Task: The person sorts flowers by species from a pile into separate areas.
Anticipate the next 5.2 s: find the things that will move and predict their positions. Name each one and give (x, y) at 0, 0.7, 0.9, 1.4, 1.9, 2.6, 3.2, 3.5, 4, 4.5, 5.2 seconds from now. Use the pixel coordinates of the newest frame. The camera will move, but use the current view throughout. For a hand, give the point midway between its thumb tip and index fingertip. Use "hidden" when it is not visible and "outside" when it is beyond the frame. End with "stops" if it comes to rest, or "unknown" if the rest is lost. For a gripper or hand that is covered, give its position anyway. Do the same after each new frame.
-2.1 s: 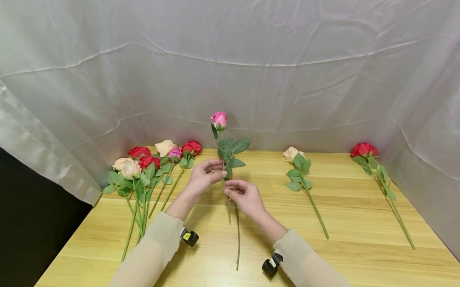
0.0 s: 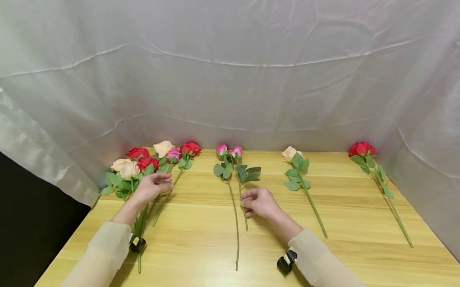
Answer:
red rose with round leaves: (179, 175) (179, 175) (179, 175) (179, 175) (179, 174) (184, 164) (213, 156) (226, 157) (241, 161) (244, 161) (249, 160)
left hand: (174, 180) (173, 187) (174, 187) (174, 188) (174, 187) (183, 179) (214, 178) (227, 179) (240, 185) (243, 187) (248, 188)
right hand: (242, 201) (240, 204) (239, 204) (238, 205) (238, 203) (250, 178) (242, 172) (241, 172) (243, 172) (244, 173) (249, 172)

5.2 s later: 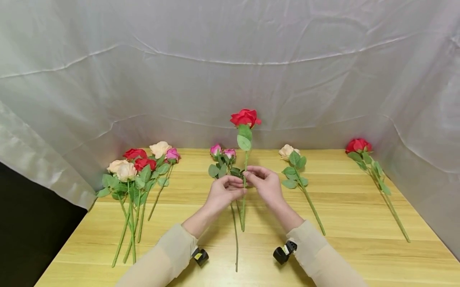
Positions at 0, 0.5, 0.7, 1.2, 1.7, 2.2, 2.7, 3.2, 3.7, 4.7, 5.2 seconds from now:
red rose with round leaves: (246, 159) (263, 156) (275, 155) (309, 161) (339, 167) (354, 172) (360, 175) (355, 178) stops
pink rose with bare stem: (165, 180) (165, 180) (165, 180) (165, 180) (165, 180) (165, 180) (165, 180) (166, 180) (167, 179) (166, 176) (166, 166)
left hand: (246, 187) (235, 179) (225, 175) (189, 169) (168, 172) (163, 177) (163, 180) (167, 183) (167, 184) (166, 178) (169, 168)
right hand: (246, 171) (265, 166) (277, 166) (311, 171) (340, 176) (355, 179) (363, 181) (360, 183) (359, 184) unknown

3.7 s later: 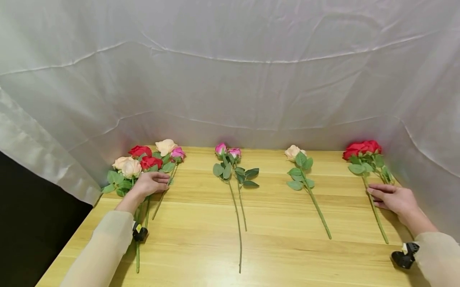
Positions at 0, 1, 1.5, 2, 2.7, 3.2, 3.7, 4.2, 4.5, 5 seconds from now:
pink rose with bare stem: (171, 179) (171, 175) (171, 164) (184, 156) (212, 155) (224, 157) (226, 160) (228, 164) (226, 171) (227, 179)
left hand: (171, 182) (170, 177) (173, 166) (187, 160) (215, 160) (227, 163) (229, 167) (229, 169) (228, 171) (226, 174)

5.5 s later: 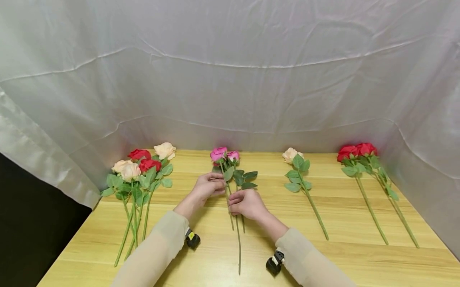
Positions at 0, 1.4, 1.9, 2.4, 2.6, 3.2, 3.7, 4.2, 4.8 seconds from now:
red rose with pointed leaves: (145, 193) (145, 193) (145, 193) (145, 193) (145, 193) (145, 193) (145, 193) (145, 192) (143, 179)
left hand: (226, 180) (221, 186) (214, 184) (189, 173) (173, 174) (146, 197) (145, 198) (145, 196) (146, 177)
right hand: (229, 204) (228, 207) (232, 196) (230, 178) (225, 174) (203, 169) (190, 173) (188, 176) (171, 182)

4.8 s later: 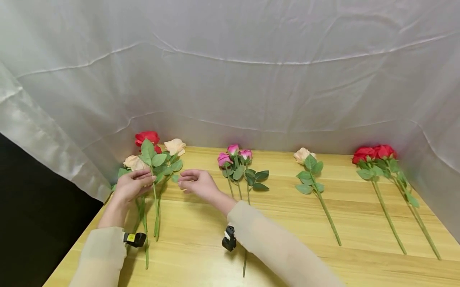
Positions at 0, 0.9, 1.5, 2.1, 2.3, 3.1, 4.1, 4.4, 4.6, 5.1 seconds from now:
red rose with pointed leaves: (152, 175) (173, 164) (192, 162) (239, 154) (259, 152) (336, 161) (399, 183) (398, 185) (396, 186) (394, 188)
left hand: (156, 173) (173, 164) (178, 161) (175, 169) (171, 173) (164, 184) stops
right hand: (180, 179) (178, 183) (196, 174) (239, 165) (260, 165) (335, 176) (402, 197) stops

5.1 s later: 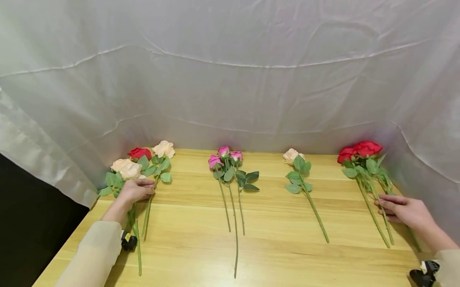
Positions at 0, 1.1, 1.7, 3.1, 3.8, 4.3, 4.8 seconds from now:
cream rose: (157, 179) (157, 175) (167, 166) (230, 157) (247, 161) (254, 162) (270, 160)
left hand: (156, 188) (160, 180) (172, 173) (234, 168) (251, 172) (257, 173) (251, 170)

